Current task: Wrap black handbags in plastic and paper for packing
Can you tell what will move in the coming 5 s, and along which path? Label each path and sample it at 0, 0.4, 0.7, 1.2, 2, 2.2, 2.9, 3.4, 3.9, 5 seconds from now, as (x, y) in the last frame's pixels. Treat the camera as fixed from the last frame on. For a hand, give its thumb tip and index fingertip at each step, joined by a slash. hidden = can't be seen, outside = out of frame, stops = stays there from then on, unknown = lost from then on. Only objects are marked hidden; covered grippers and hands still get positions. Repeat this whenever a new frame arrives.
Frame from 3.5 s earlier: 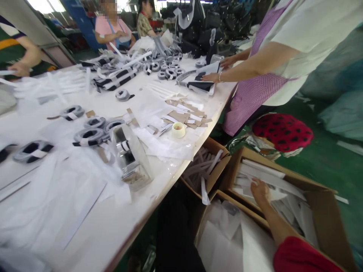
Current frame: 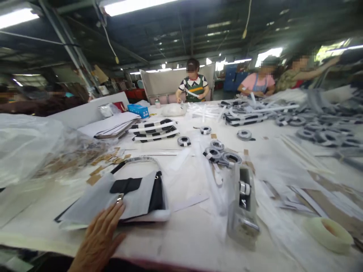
bunch of white foam sheets: hidden hidden (172, 167) (177, 158) stops
white foam strip: hidden hidden hidden hidden (177, 184) (174, 183) (107, 204) (102, 205) (95, 204) (102, 208)
left hand: (124, 230)/(122, 206) (122, 233)/(117, 210) (118, 234)/(119, 213) (120, 233)/(121, 213) (121, 235)/(122, 215) (121, 236)/(122, 215) (119, 237)/(123, 218) (115, 238)/(121, 219) (92, 234)/(101, 215) (102, 226)/(110, 213)

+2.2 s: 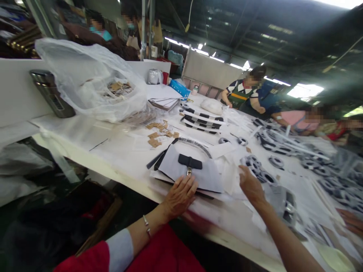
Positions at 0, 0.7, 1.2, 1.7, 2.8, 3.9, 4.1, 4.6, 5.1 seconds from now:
white foam strip: (230, 176) (183, 168) (181, 168) (180, 166) (181, 171) (193, 170) (195, 167) (190, 164) (185, 163)
left hand: (196, 196)/(198, 183) (194, 196)/(199, 185) (193, 196)/(198, 185) (189, 188)/(196, 178) (187, 184)/(191, 178) (192, 181)/(197, 174) (192, 179)/(199, 172) (186, 170)/(195, 165) (183, 174)/(194, 171)
right hand: (243, 173)/(239, 166) (204, 181)/(201, 181) (199, 180)/(192, 173) (197, 180)/(189, 174) (189, 186)/(192, 172) (201, 191)/(198, 173) (205, 182)/(200, 169) (196, 173)/(194, 169) (197, 185)/(194, 176)

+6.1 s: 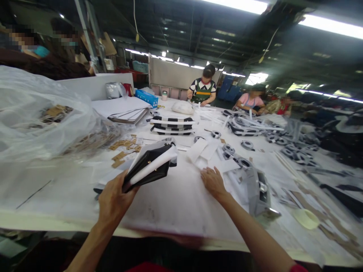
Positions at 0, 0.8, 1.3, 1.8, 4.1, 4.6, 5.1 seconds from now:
black handbag with paper wrapping: (146, 166) (152, 177) (150, 172) (148, 168) (152, 192) (157, 191) (157, 191)
white foam strip: (133, 165) (136, 178) (138, 174) (134, 170) (148, 191) (155, 193) (156, 194)
thin white wrapping sheet: (213, 168) (210, 184) (201, 169) (201, 154) hidden hidden hidden
left hand: (135, 180)/(130, 169) (141, 192)/(149, 178) (141, 185)/(141, 173) (137, 183)/(134, 171) (144, 206)/(153, 195) (155, 209)/(162, 198) (155, 210)/(164, 199)
right hand: (204, 175)/(200, 172) (215, 189)/(213, 191) (205, 177)/(201, 176) (215, 163)/(213, 165) (184, 167)/(184, 169) (175, 170)/(174, 165) (177, 166)/(179, 166)

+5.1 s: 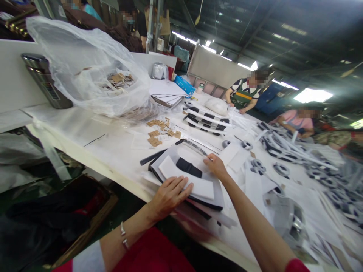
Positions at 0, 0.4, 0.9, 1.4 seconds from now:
left hand: (183, 193)/(192, 187) (182, 193)/(192, 187) (192, 206)/(192, 188) (194, 201)/(198, 188)
right hand: (205, 161)/(206, 162) (208, 178)/(207, 178) (204, 192)/(201, 188) (198, 206)/(193, 206)

